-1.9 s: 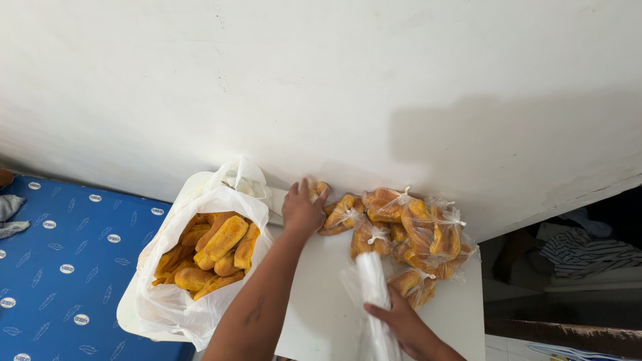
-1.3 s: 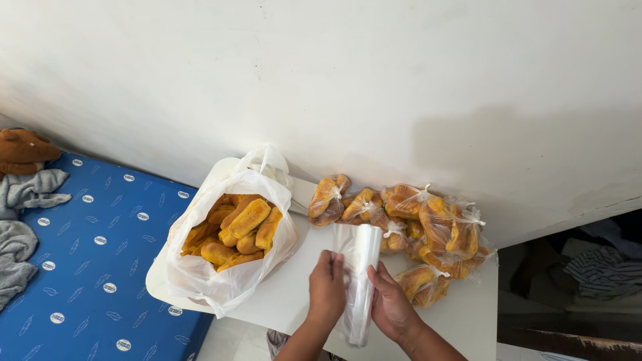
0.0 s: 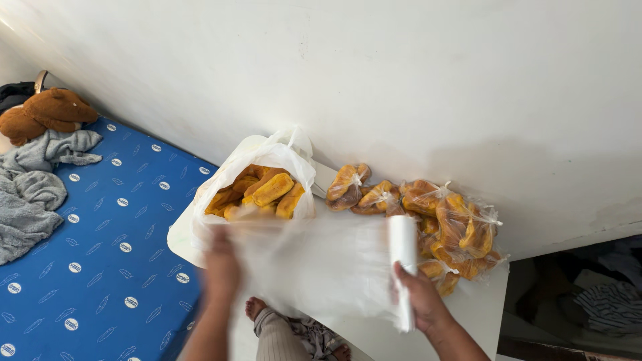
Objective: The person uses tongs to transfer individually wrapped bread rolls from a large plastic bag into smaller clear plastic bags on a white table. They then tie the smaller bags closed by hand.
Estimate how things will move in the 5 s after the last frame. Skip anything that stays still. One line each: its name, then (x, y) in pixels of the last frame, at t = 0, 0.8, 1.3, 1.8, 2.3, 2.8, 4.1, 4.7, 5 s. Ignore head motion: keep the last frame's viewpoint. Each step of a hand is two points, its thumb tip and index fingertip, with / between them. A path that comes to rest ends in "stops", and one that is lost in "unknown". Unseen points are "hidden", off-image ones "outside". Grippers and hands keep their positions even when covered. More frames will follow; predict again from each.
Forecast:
roll of clear plastic bags: (404, 272) (366, 271) stops
small clear plastic bag: (306, 263) (278, 290) (304, 275) (344, 287) (317, 281) (293, 276) (331, 270) (334, 262) (333, 259)
left hand: (199, 229)/(216, 230) (330, 267)/(332, 259) (335, 286)/(343, 290) (310, 299)/(344, 256) (335, 277)/(330, 273) (314, 275)/(311, 268) (334, 257)/(334, 253) (327, 246)/(319, 240) (308, 241)/(311, 238)
right hand: (398, 266)/(395, 272) (365, 268)/(377, 240) (355, 259)/(353, 263) (369, 255)/(383, 269) (354, 254)/(356, 247) (362, 275)/(364, 272) (351, 242)/(350, 247) (355, 263)/(351, 253) (368, 253)/(364, 247)

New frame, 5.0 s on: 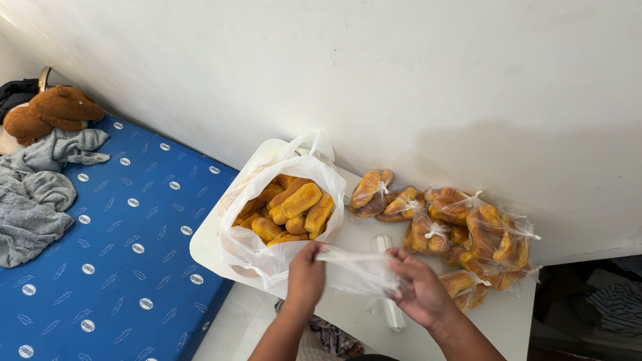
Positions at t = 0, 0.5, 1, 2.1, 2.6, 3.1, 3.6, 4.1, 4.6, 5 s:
small clear plastic bag: (356, 272) (358, 272) (356, 274) (350, 280) (350, 283) (351, 283) (351, 275) stops
metal tongs: hidden hidden hidden hidden (335, 166) (363, 154) (342, 193) (334, 185) (353, 196) (382, 271)
golden bread roll: (301, 200) (301, 200) (301, 200) (301, 200) (301, 200) (301, 200) (301, 200) (306, 201) (312, 202) (350, 276)
left hand: (331, 253)/(333, 250) (334, 282)/(328, 268) (325, 293)/(334, 273) (317, 300)/(326, 277) (317, 300)/(325, 277) (318, 301)/(327, 277) (327, 293)/(333, 271) (326, 292)/(330, 266) stops
right hand: (393, 266)/(388, 259) (398, 257)/(396, 252) (385, 283)/(373, 255) (320, 189)/(323, 169) (334, 192)/(337, 171) (384, 173)/(400, 165) (369, 206)/(369, 171) (356, 189)/(350, 170) (376, 200)/(376, 185) (401, 279)/(401, 260)

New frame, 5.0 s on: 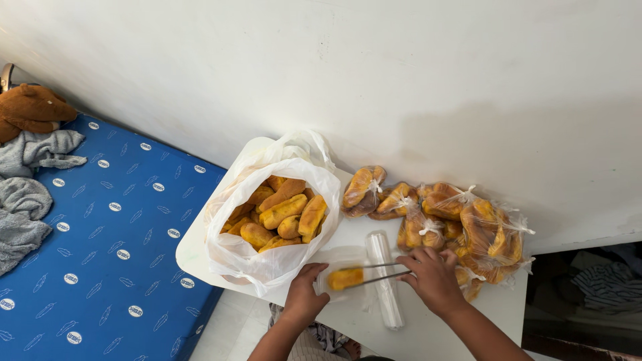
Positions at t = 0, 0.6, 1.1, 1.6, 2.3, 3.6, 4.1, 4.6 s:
metal tongs: (378, 272) (399, 238) (319, 216) (331, 224) (391, 257) (330, 187) (327, 201) (373, 252)
golden bread roll: (289, 228) (289, 228) (289, 228) (292, 230) (343, 264) (342, 274) stops
golden bread roll: (312, 216) (312, 216) (312, 216) (312, 216) (312, 216) (312, 216) (324, 218) (335, 263)
right hand: (397, 278)/(396, 258) (401, 241)/(401, 215) (340, 218)/(335, 201) (358, 224)/(350, 213) (416, 267)/(418, 247) (370, 176)/(352, 174) (349, 184)/(348, 190) (399, 254)/(398, 241)

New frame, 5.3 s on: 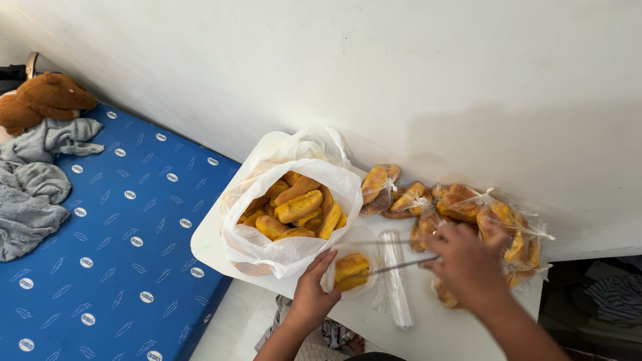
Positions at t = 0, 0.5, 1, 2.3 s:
metal tongs: (396, 255) (328, 207) (336, 205) (377, 264)
golden bread roll: (299, 206) (299, 206) (301, 207) (351, 262)
right hand: (421, 268)/(418, 239) (357, 207)/(347, 194) (355, 210)/(354, 197) (403, 271)/(396, 255)

